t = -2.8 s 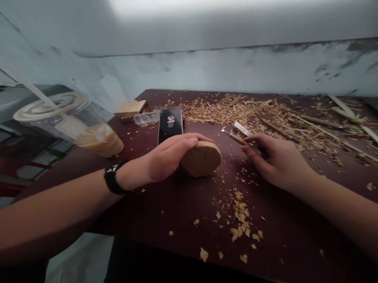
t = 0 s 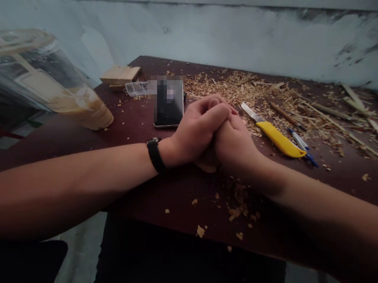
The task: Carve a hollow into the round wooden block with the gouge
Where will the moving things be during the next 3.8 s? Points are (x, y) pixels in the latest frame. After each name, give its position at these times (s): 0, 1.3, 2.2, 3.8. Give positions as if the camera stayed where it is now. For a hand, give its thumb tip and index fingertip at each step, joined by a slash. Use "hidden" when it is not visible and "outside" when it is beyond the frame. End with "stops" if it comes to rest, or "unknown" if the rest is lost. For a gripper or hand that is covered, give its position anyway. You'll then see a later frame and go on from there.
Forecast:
round wooden block: (207, 161) (215, 155) (216, 109) (207, 94)
wooden-handled gouge: hidden (267, 155) (279, 128) (288, 135)
left hand: (235, 105)/(228, 113) (213, 178)/(237, 142) (232, 126)/(227, 92) (227, 114)/(219, 77)

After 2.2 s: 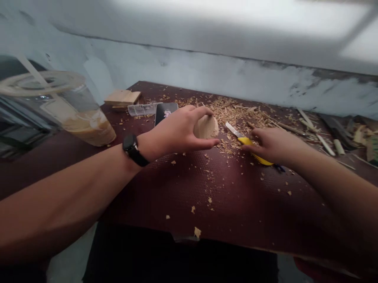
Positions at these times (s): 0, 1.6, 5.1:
round wooden block: (206, 128) (199, 118) (201, 177)
wooden-handled gouge: (255, 141) (262, 147) (210, 160)
left hand: (218, 142)/(213, 116) (213, 133)/(206, 106) (220, 120)/(231, 129)
right hand: (240, 144)/(254, 144) (251, 146)/(263, 153) (196, 122)/(212, 142)

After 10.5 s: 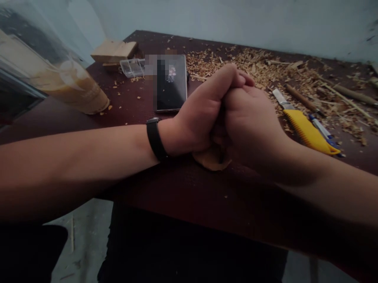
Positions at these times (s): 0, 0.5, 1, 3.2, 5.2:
wooden-handled gouge: (223, 138) (227, 149) (223, 140) (221, 136) (221, 137)
right hand: (213, 91)/(226, 99) (216, 98)/(230, 114) (212, 82)/(230, 103) (209, 41)/(229, 105) (221, 36)/(226, 102)

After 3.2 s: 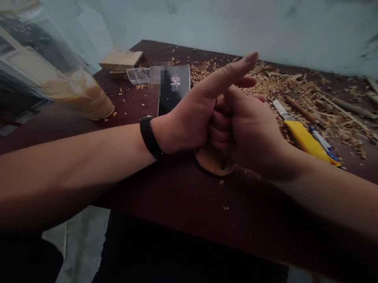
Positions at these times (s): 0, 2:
right hand: (215, 59)/(233, 117) (226, 55)/(229, 114)

